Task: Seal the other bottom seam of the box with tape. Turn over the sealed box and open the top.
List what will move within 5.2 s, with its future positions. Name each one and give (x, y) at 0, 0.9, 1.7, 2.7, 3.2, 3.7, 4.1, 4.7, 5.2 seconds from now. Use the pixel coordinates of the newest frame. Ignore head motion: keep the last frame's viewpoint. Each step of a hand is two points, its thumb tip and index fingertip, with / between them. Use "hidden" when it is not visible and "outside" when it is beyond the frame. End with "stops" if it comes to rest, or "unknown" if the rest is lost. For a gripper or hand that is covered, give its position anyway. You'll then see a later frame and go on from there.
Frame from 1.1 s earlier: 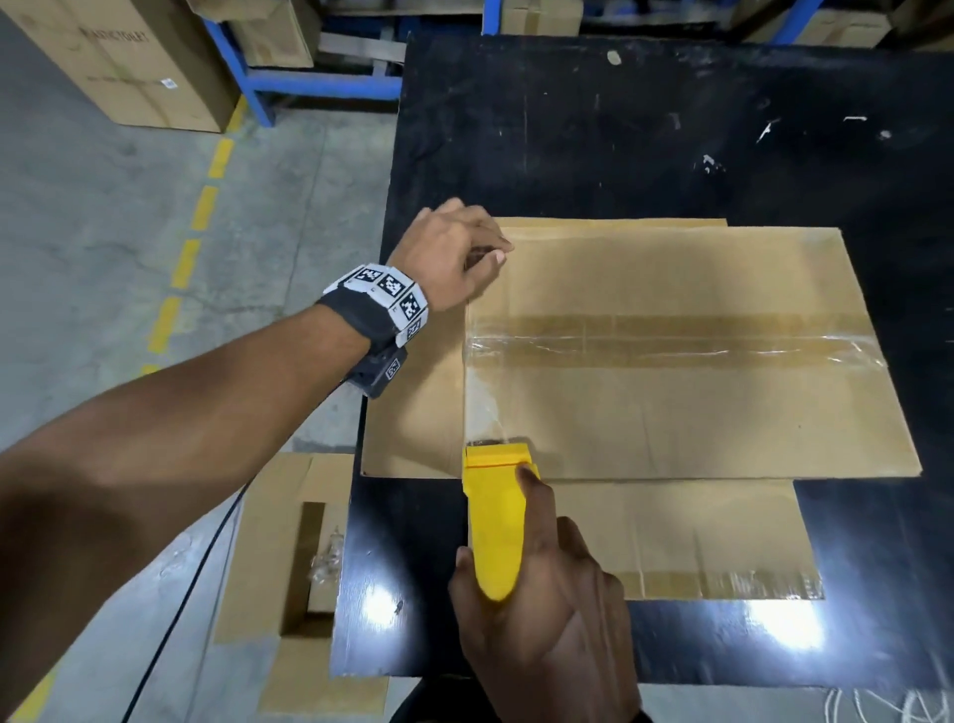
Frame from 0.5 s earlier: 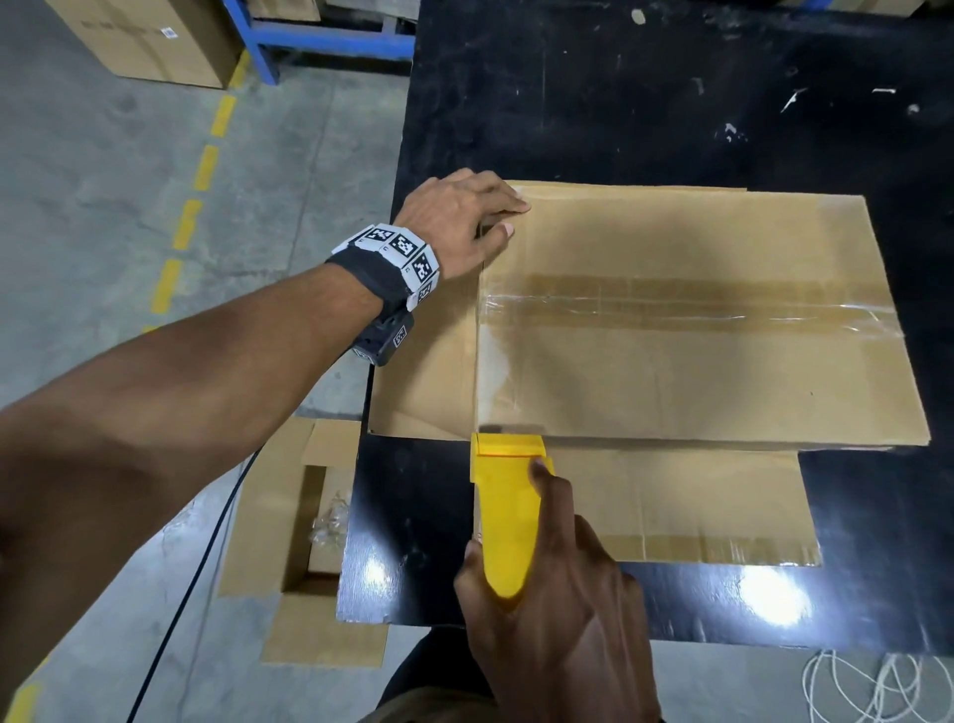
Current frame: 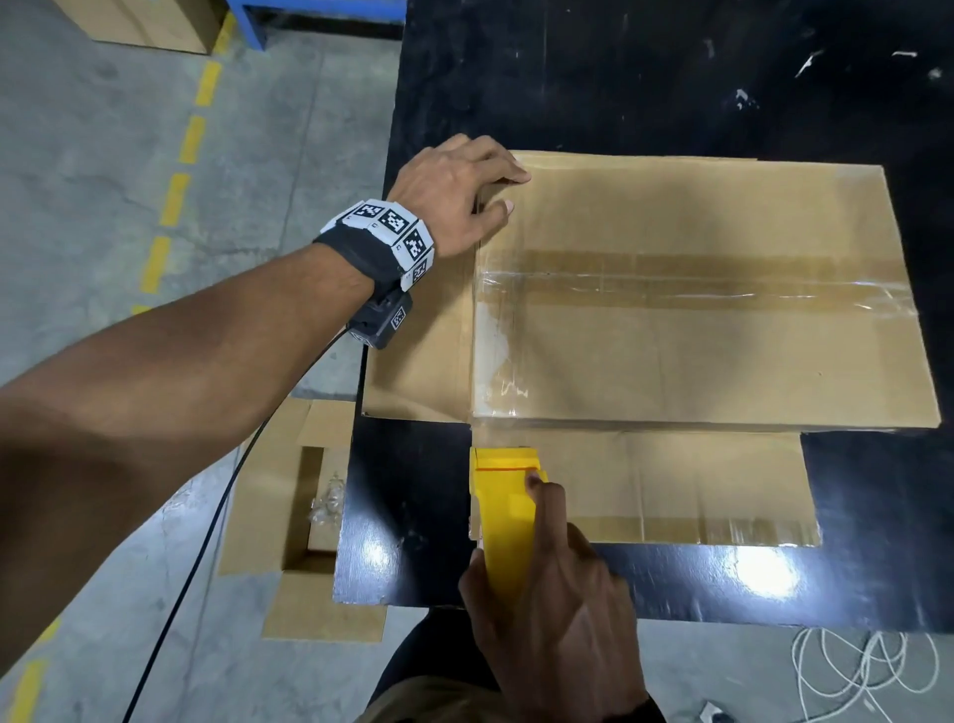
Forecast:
yellow tape dispenser: (507, 522) (567, 530) outside outside stops
brown Glodway cardboard box: (689, 301) (689, 301) (689, 301) (689, 301) (689, 301) (673, 303) (771, 187) outside outside
left hand: (510, 202)/(519, 177) (504, 433)/(563, 380) (911, 471)/outside (927, 386)/outside (585, 192)/(502, 134) (567, 199)/(514, 181) (613, 16)/outside outside (709, 113)/outside
right hand: (470, 570)/(528, 468) (556, 544)/(571, 478) outside outside (855, 228)/(904, 153) (815, 216)/(831, 186) outside outside outside

